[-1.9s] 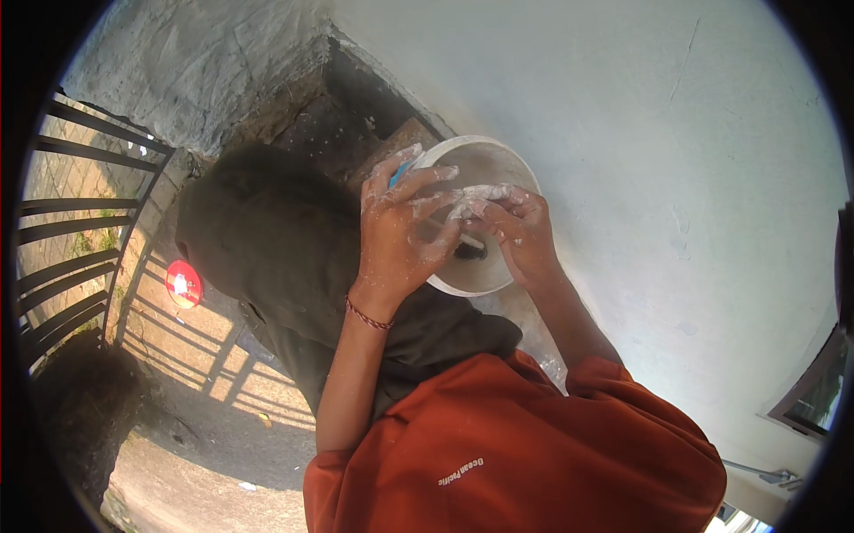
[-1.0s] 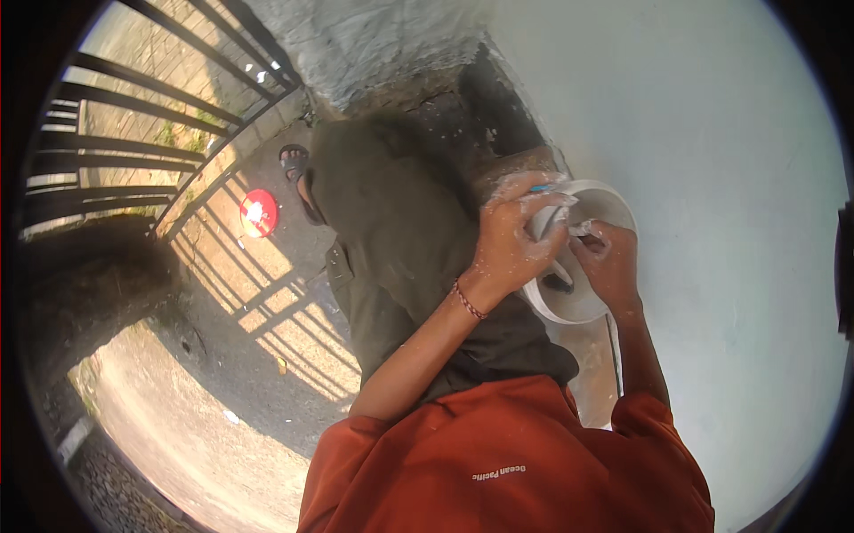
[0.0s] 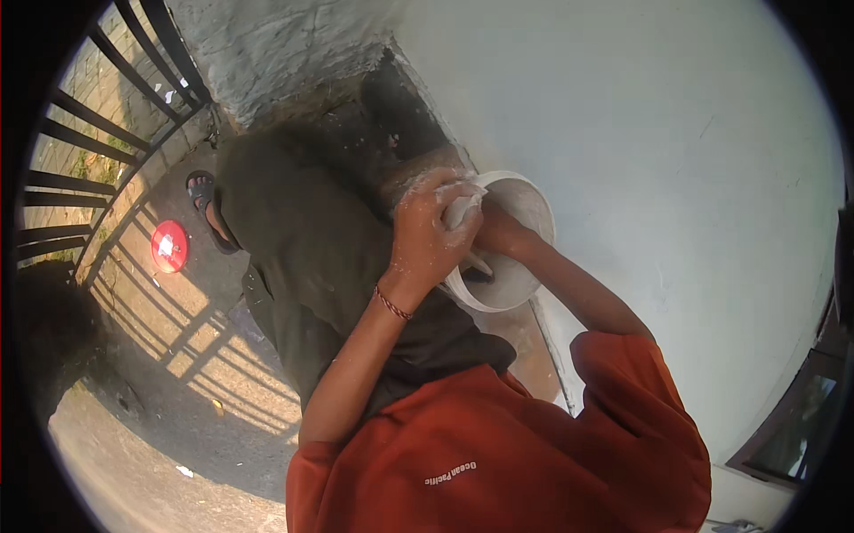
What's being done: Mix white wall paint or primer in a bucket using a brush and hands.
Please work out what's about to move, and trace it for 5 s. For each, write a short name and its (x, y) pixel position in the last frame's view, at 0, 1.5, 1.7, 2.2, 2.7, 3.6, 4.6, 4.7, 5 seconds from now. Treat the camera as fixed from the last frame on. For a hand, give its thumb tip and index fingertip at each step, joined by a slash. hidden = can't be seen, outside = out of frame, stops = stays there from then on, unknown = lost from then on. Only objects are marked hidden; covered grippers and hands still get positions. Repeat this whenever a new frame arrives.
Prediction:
white plastic paint bucket: (496, 241) (494, 247) (499, 245) (494, 246) (498, 245) (496, 246) (500, 228) (503, 225) (512, 231)
small putty-covered scraper: hidden (501, 234) (525, 230) (520, 230) (524, 228) (523, 229) (536, 229) (539, 222) (543, 227)
left hand: (464, 206)/(465, 189) (471, 211)/(469, 182) (493, 241)/(498, 204) (477, 231)/(491, 216) (482, 239)/(495, 218) (477, 237)/(487, 221) (457, 216)/(470, 189) (458, 215)/(469, 187) (461, 229)/(458, 199)
right hand: (460, 230)/(447, 214) (489, 249)/(486, 239) (513, 230)/(507, 224) (506, 234)/(499, 223) (507, 230)/(504, 223) (510, 233)/(505, 223) (519, 222)/(521, 209) (526, 213)/(528, 200) (566, 177)/(575, 167)

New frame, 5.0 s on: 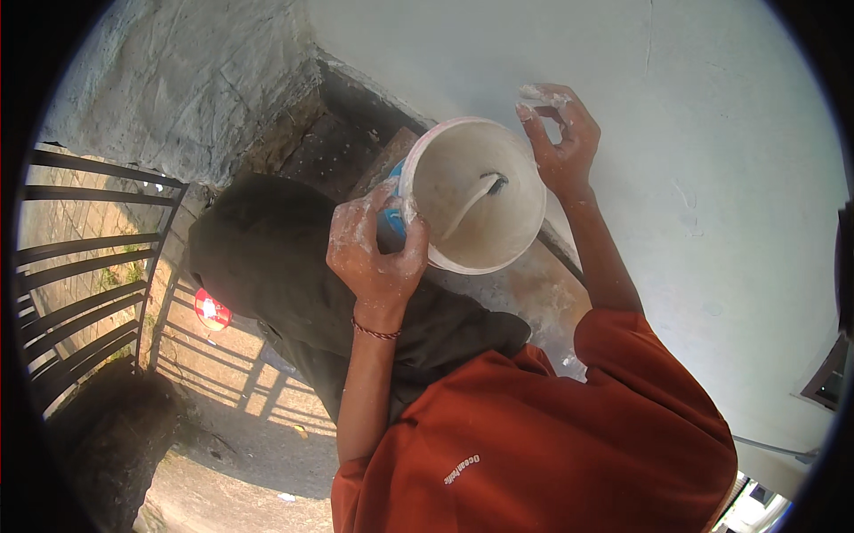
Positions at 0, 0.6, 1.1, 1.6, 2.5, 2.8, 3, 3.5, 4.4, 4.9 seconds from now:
white plastic paint bucket: (468, 196) (456, 186) (456, 177) stops
left hand: (411, 215)/(392, 187) (405, 169)/(405, 134) (409, 166)/(403, 120) (414, 168)/(409, 120) stops
right hand: (517, 109)/(522, 93) (506, 160)/(508, 147) (479, 129)/(485, 83) (474, 114)/(461, 75) (471, 119)/(469, 81) (467, 119)/(469, 79) (466, 121)/(467, 82) (464, 122)/(465, 85) (462, 118)/(464, 81) (470, 119)/(469, 75)

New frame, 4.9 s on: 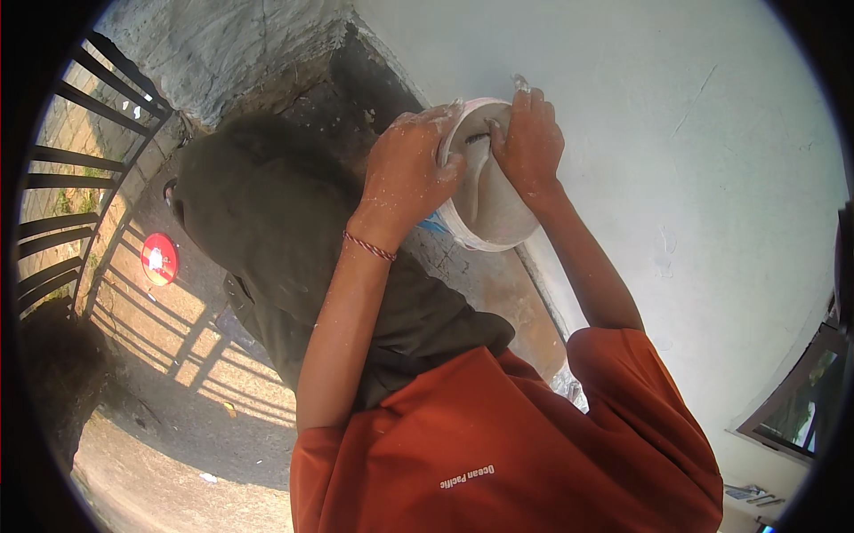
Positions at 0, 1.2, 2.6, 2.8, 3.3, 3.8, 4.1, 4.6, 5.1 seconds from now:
right hand: (496, 125)/(512, 86) (491, 114)/(504, 84) (482, 114)/(500, 86) (479, 113)/(500, 86) (483, 119)/(498, 86) (492, 116)/(500, 82) (488, 117)/(501, 80) (484, 120)/(500, 78) (497, 118)/(501, 82)

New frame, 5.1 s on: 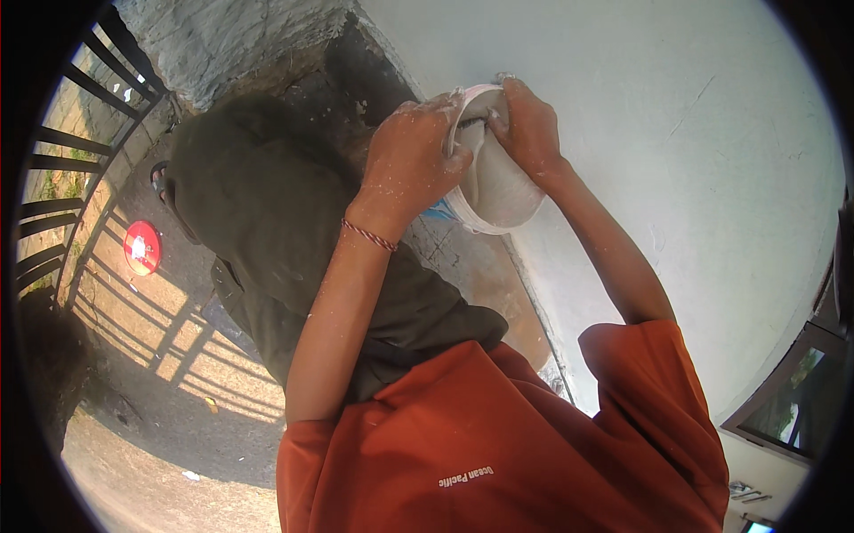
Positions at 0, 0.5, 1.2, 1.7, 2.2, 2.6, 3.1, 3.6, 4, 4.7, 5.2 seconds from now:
small putty-covered scraper: hidden hidden hidden hidden hidden hidden hidden (525, 168) (543, 138) (540, 132) (539, 130)
right hand: (494, 115)/(501, 79) (490, 113)/(499, 74) (480, 119)/(501, 66) (483, 116)/(502, 69) (479, 114)/(502, 69) (478, 118)/(500, 67) (532, 125)/(542, 92) (507, 163)/(516, 145) (528, 126)/(532, 118) (529, 125)/(537, 123) (527, 123)/(539, 126)

